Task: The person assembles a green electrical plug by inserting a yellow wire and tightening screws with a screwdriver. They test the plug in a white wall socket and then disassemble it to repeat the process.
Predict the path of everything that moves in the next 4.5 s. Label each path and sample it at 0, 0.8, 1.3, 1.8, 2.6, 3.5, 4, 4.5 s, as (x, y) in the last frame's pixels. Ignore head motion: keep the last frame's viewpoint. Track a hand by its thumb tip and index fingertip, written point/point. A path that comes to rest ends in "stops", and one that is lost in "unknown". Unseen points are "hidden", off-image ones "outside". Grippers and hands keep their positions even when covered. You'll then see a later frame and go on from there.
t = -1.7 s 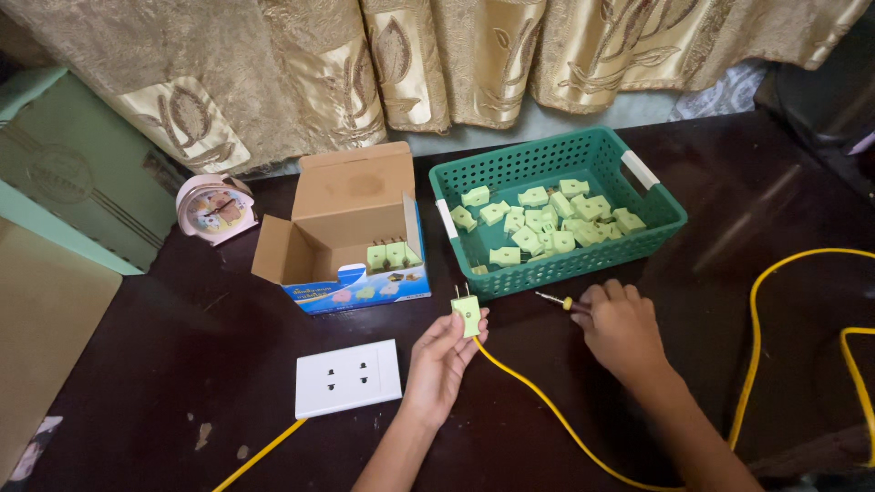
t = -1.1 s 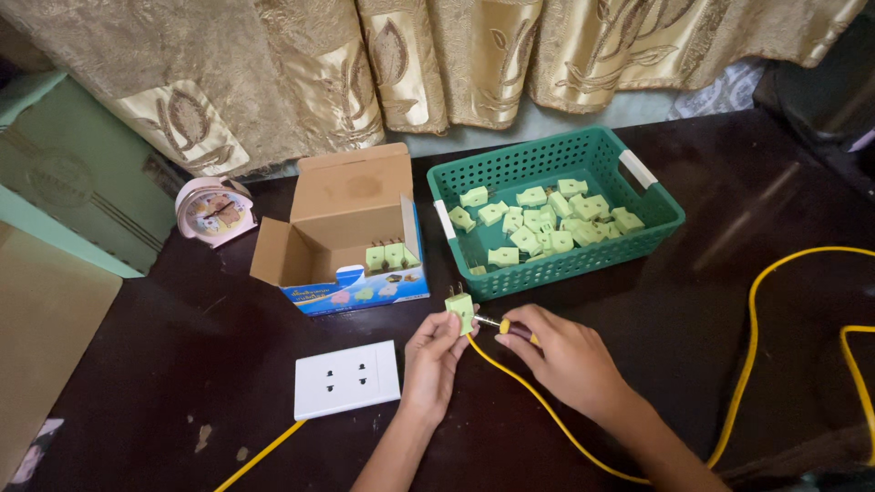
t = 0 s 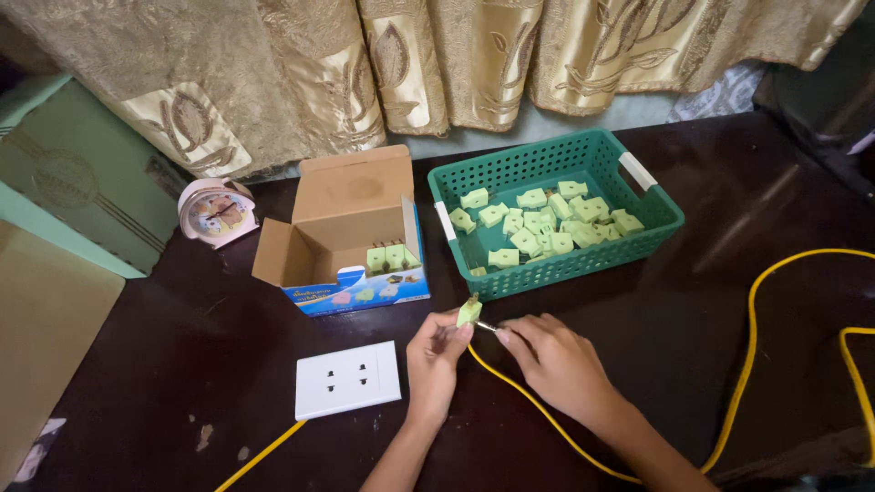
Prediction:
right hand: (502, 337)/(499, 333) (494, 342)/(496, 341) (498, 334)/(504, 351) (492, 345)/(503, 348) (488, 351)/(508, 347) (489, 358)/(510, 341) (499, 331)/(513, 358) (496, 341)/(507, 351)

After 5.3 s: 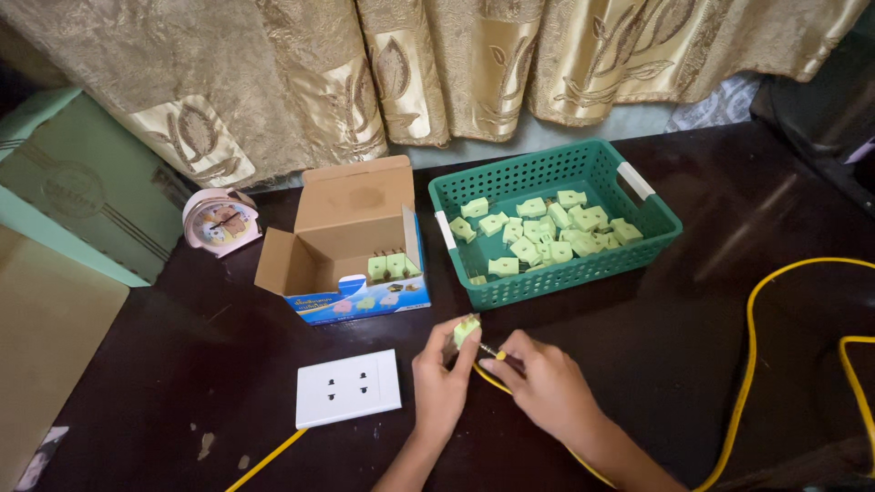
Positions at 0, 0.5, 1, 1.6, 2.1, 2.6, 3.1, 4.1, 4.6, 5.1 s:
green electrical plug: (466, 331) (462, 331) (463, 332) (446, 326) (450, 330) (455, 338) (408, 366) (359, 369) stops
maroon and yellow screwdriver: (510, 361) (506, 366) (503, 370) (528, 367) (566, 318) stops
long yellow wire: (746, 383) (747, 383) (746, 382) (742, 381) (744, 381) (750, 390) (693, 378) (641, 359) stops
left hand: (476, 336)/(473, 324) (474, 334)/(472, 331) (475, 337)/(474, 328) (455, 323)/(454, 318) (457, 322)/(451, 328) (441, 323)/(425, 303) (369, 408)/(272, 372) (378, 415)/(299, 371) stops
right hand: (488, 364)/(510, 364) (489, 352)/(488, 381) (495, 350)/(500, 379) (503, 336)/(499, 370) (544, 329)/(554, 309) (471, 367)/(471, 332) (407, 371)/(405, 350) (350, 387)/(357, 368) stops

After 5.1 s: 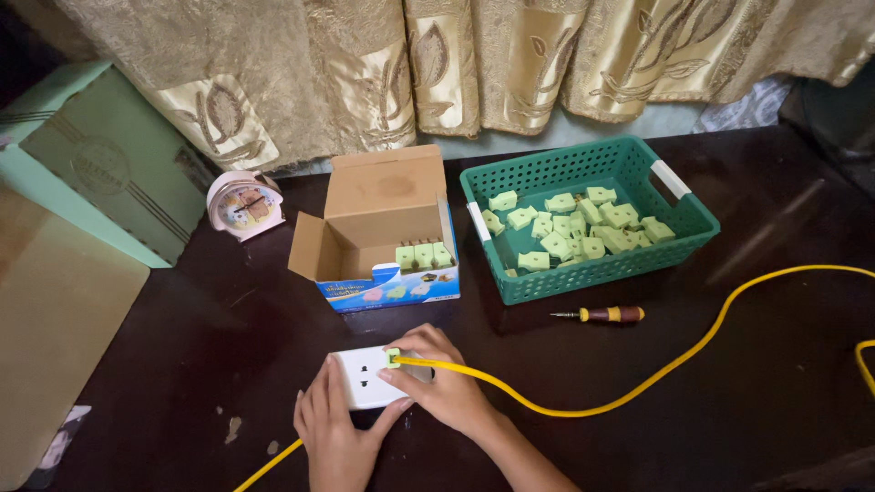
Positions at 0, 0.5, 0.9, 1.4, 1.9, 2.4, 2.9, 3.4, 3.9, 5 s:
green electrical plug: (392, 357) (391, 358) (391, 358) (393, 357) (393, 357) (391, 358) (392, 358) (406, 344) (394, 358) (390, 360)
right hand: (383, 375)/(386, 355) (383, 374)/(386, 357) (384, 374)/(387, 353) (385, 370)/(385, 354) (385, 373)/(385, 354) (386, 372)/(385, 352) (386, 372)/(388, 352) (402, 356)/(394, 339) (387, 374)/(386, 350) (381, 378)/(387, 360)

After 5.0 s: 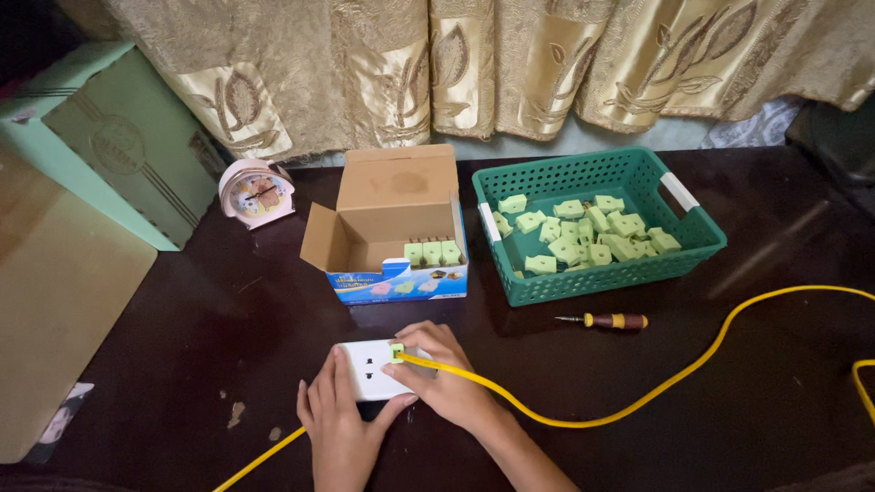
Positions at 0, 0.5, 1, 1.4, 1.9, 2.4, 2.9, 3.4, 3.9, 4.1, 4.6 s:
right hand: (387, 370)/(394, 353) (390, 370)/(393, 348) (398, 364)/(390, 347) (392, 369)/(389, 347) (391, 371)/(389, 336) (391, 370)/(388, 346) stops

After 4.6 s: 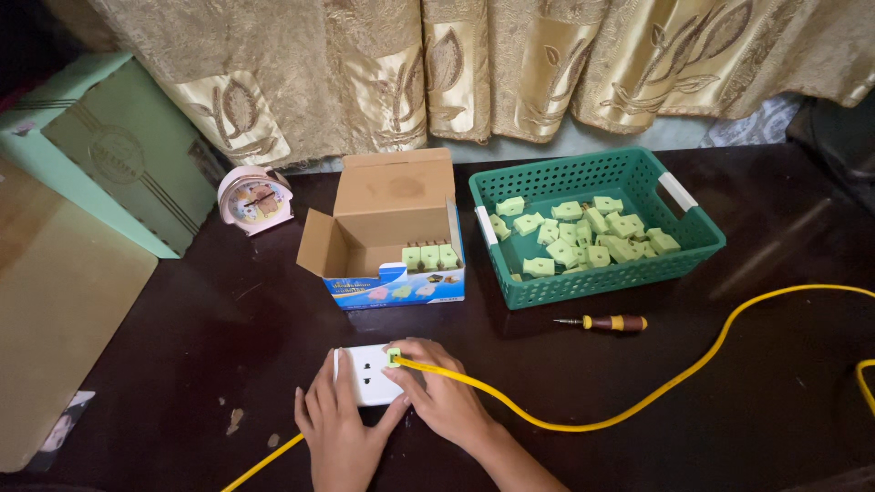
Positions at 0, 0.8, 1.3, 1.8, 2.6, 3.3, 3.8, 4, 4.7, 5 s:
green electrical plug: (392, 357) (392, 357) (402, 344) (414, 357) (551, 333) (536, 341) stops
maroon and yellow screwdriver: (603, 323) (603, 323) (603, 323) (603, 323) (603, 323) (605, 317) (569, 315) (566, 316) (564, 316) (556, 319)
long yellow wire: (694, 368) (694, 367) (702, 369) (722, 381) (832, 395) (844, 389) stops
left hand: (407, 398)/(342, 353) (406, 399)/(342, 353) (412, 398)/(342, 353) (416, 394)/(401, 357) (555, 348)/(546, 324) (541, 356)/(532, 330) stops
right hand: (390, 372)/(391, 349) (389, 371)/(392, 349) (400, 354)/(393, 347) (418, 359)/(409, 343) (609, 334)/(600, 351) (600, 314)/(607, 308) (565, 303)/(569, 301) (563, 305)/(565, 302) (561, 301)/(566, 303) (550, 309)/(541, 279)

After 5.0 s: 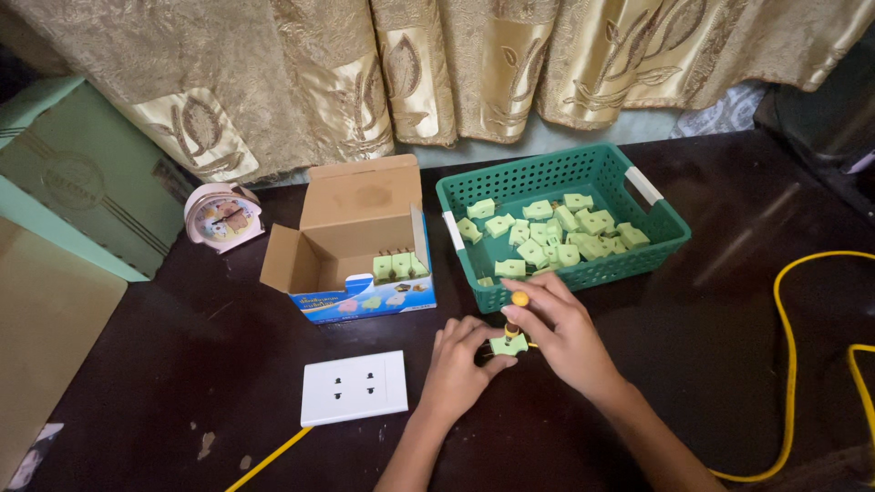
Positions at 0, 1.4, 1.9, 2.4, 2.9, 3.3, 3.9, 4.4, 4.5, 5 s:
right hand: (510, 310)/(502, 281) (510, 306)/(519, 303) (538, 288)/(524, 254) (516, 303)/(505, 301) (537, 288)/(513, 264) (515, 303)/(531, 300) (527, 294)/(505, 270) (513, 304)/(519, 283) (512, 306)/(521, 291) (515, 304)/(496, 293)

